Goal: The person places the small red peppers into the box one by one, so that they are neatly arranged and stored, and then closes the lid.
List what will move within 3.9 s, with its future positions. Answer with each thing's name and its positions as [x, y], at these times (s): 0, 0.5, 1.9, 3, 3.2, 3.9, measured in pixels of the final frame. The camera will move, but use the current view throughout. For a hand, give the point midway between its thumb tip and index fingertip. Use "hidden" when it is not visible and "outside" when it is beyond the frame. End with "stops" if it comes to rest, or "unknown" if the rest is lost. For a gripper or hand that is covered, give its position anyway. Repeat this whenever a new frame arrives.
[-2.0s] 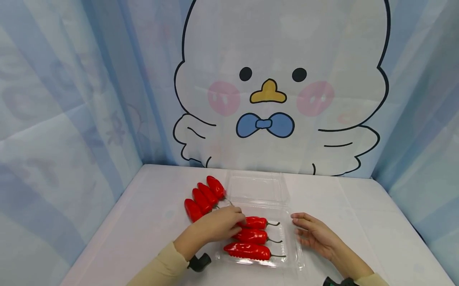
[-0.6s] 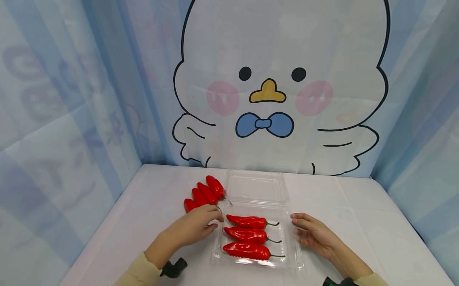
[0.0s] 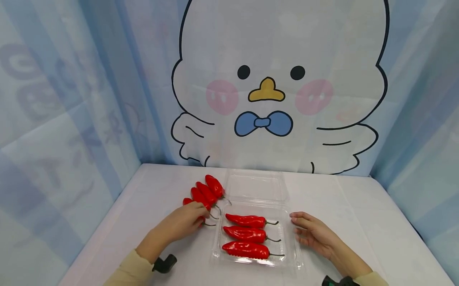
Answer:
red chili pepper: [189, 204] [195, 214] [186, 220] [191, 219] [192, 218] [201, 217]
left hand: [208, 220] [201, 216] [188, 220] [193, 219] [195, 218] [202, 217]

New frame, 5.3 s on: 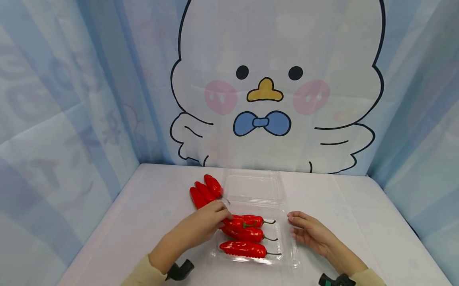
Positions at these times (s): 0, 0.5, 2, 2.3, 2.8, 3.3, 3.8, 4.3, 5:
red chili pepper: [227, 226] [241, 232] [244, 247] stops
red chili pepper: [199, 199] [199, 199] [199, 199] [199, 199] [199, 199] [199, 199] [200, 205] [196, 209] [193, 211]
left hand: [228, 225] [241, 231] [243, 238] [235, 230] [217, 215] [209, 208] [203, 205] [200, 209] [196, 211]

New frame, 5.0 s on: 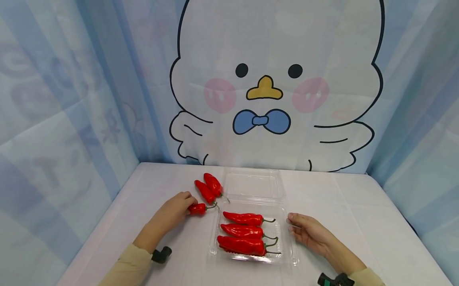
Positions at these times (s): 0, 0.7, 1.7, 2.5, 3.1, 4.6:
red chili pepper: [193, 209] [192, 210] [194, 207] [202, 208] [209, 209] [240, 222]
left hand: [196, 210] [195, 210] [194, 207] [203, 208] [210, 209] [240, 222]

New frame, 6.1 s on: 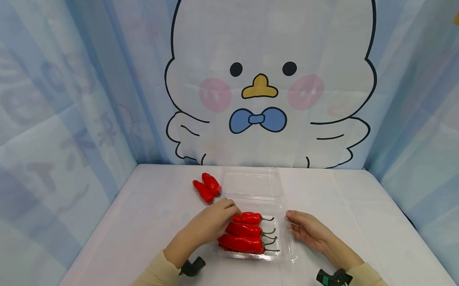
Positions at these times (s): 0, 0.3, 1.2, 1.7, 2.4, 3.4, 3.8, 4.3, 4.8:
red chili pepper: [203, 191] [203, 191] [203, 191] [204, 192] [198, 199] [188, 205] [188, 205] [193, 204] [196, 202]
left hand: [237, 219] [230, 214] [214, 198] [214, 193] [205, 199] [190, 205] [188, 207] [193, 206] [196, 203]

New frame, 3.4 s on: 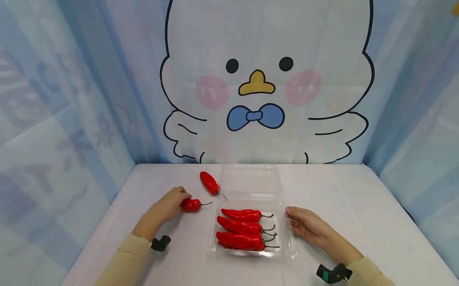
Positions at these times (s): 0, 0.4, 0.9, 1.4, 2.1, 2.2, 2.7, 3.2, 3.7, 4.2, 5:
red chili pepper: [186, 204] [186, 204] [192, 203] [195, 201] [211, 199] [214, 199] [230, 202] [240, 205] [244, 213] stops
left hand: [189, 204] [187, 206] [192, 204] [195, 202] [209, 199] [211, 199] [227, 201] [238, 205] [242, 211] stops

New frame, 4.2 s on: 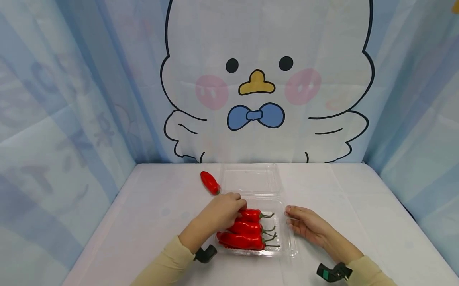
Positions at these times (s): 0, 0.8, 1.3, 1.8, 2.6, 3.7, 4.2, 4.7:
left hand: [243, 213] [242, 212] [240, 211] [233, 206] [226, 198] [217, 188] [216, 183] [215, 182]

